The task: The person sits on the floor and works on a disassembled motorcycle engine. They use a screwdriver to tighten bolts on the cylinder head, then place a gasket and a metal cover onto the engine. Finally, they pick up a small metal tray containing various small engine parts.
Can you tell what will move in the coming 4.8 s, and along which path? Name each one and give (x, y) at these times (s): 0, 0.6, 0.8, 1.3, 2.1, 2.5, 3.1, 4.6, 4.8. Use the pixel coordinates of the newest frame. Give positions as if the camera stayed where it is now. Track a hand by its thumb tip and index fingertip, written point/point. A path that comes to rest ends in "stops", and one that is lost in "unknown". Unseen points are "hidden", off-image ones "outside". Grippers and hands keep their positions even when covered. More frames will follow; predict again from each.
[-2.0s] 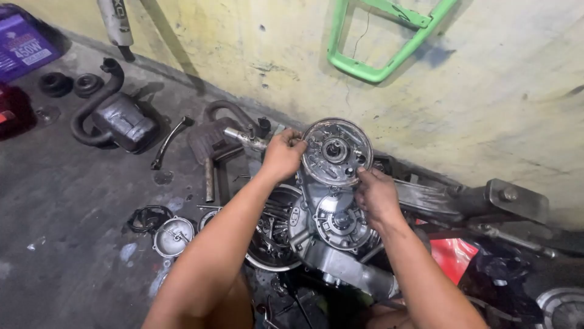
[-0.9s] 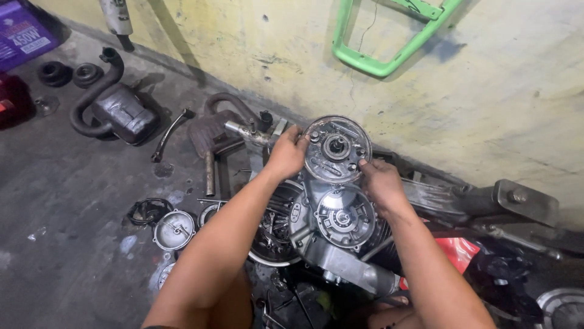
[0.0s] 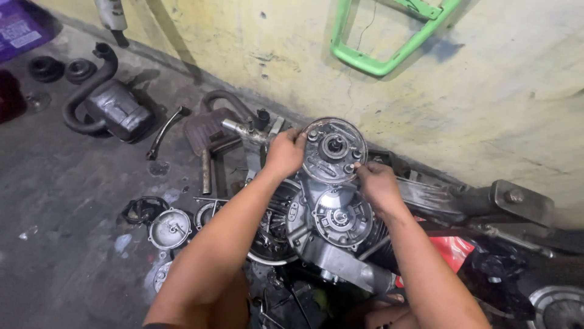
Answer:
left hand: (304, 134)/(303, 135) (353, 159)/(353, 148) (364, 163)/(364, 150) (365, 160)/(363, 150) (347, 149)/(344, 147) (337, 143)/(338, 142) (318, 134)/(320, 128) (328, 132)/(333, 131) (329, 134)/(332, 130)
right hand: (357, 166)/(354, 178) (390, 139)/(377, 132) (386, 139)/(374, 127) (387, 138)/(386, 120) (352, 144)/(354, 147) (357, 148)/(359, 146) (346, 164)/(349, 162) stops

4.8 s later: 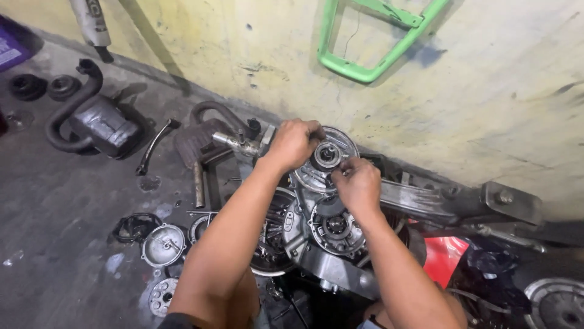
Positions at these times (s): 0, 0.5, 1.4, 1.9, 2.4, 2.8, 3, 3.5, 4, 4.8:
left hand: (316, 143)/(320, 139) (315, 143)/(321, 141) (316, 143)/(322, 143) (316, 144)/(319, 143) (316, 143)/(319, 142) (315, 143)/(320, 142) (314, 144)/(318, 142) (315, 143)/(312, 134) (311, 140)/(310, 139) (307, 159)/(313, 139)
right hand: (338, 174)/(341, 170) (338, 175)/(341, 171) (340, 176)/(344, 173) (340, 176)/(343, 173) (339, 175)/(341, 172) (342, 138)/(340, 137) (331, 134)/(331, 136) (331, 137)/(331, 137) (329, 135)/(335, 137) (326, 135)/(325, 137)

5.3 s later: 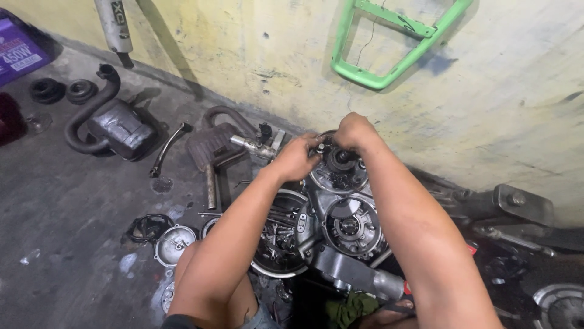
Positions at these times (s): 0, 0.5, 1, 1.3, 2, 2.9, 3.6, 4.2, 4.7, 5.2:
right hand: (343, 134)/(346, 137) (330, 137)/(328, 140) (337, 138)/(334, 138) (332, 142)/(330, 140) (342, 133)/(341, 133) (341, 139)/(341, 137) (344, 138)/(348, 138) (354, 142)/(359, 142) (344, 141)/(347, 138) (344, 139)/(346, 139)

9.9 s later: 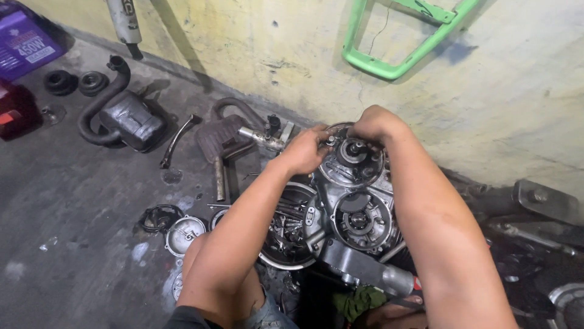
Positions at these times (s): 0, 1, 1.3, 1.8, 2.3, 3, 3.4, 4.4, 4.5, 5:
screwdriver with dark green handle: hidden hidden hidden hidden hidden (380, 152) (400, 120) (406, 122) (406, 122) (403, 115)
left hand: (328, 148)/(334, 137) (332, 165)/(327, 160) (299, 234)/(295, 228) (291, 281)/(285, 285) (288, 267)/(281, 269) (344, 188)/(351, 178) (369, 160)/(373, 152) (375, 159)/(376, 152) (374, 161)/(374, 151) (365, 157)/(364, 160)
right hand: (354, 130)/(364, 134) (346, 134)/(351, 136) (302, 247)/(305, 246) (286, 295)/(290, 288) (297, 291)/(299, 277) (374, 151)/(389, 125) (406, 118)/(425, 91) (416, 122)/(435, 82) (417, 126)/(432, 86) (388, 140)/(380, 130)

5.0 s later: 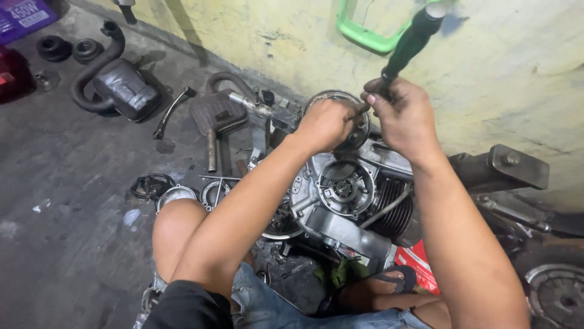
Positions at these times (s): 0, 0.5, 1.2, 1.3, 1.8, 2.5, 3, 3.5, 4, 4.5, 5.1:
screwdriver with dark green handle: (389, 75) (392, 74) (388, 75) (390, 76) (389, 44) (366, 45) (369, 45) stops
left hand: (351, 120)/(350, 124) (355, 119)/(358, 115) (358, 118)/(355, 117) (356, 121)/(356, 113) (343, 95)/(352, 87) (339, 103)/(340, 105) (341, 103)/(344, 100) (340, 102)/(343, 99) (339, 102)/(341, 100) (336, 99)/(338, 107) (336, 99)/(339, 106)
right hand: (372, 98)/(365, 89) (370, 95)/(372, 93) (369, 100)/(368, 94) (364, 101)/(372, 99) (373, 64)/(371, 59) (351, 67)/(349, 62) (352, 67)/(350, 62) (349, 67)/(349, 73) (347, 72)/(348, 74) (343, 76)/(350, 73) (346, 78)/(345, 76)

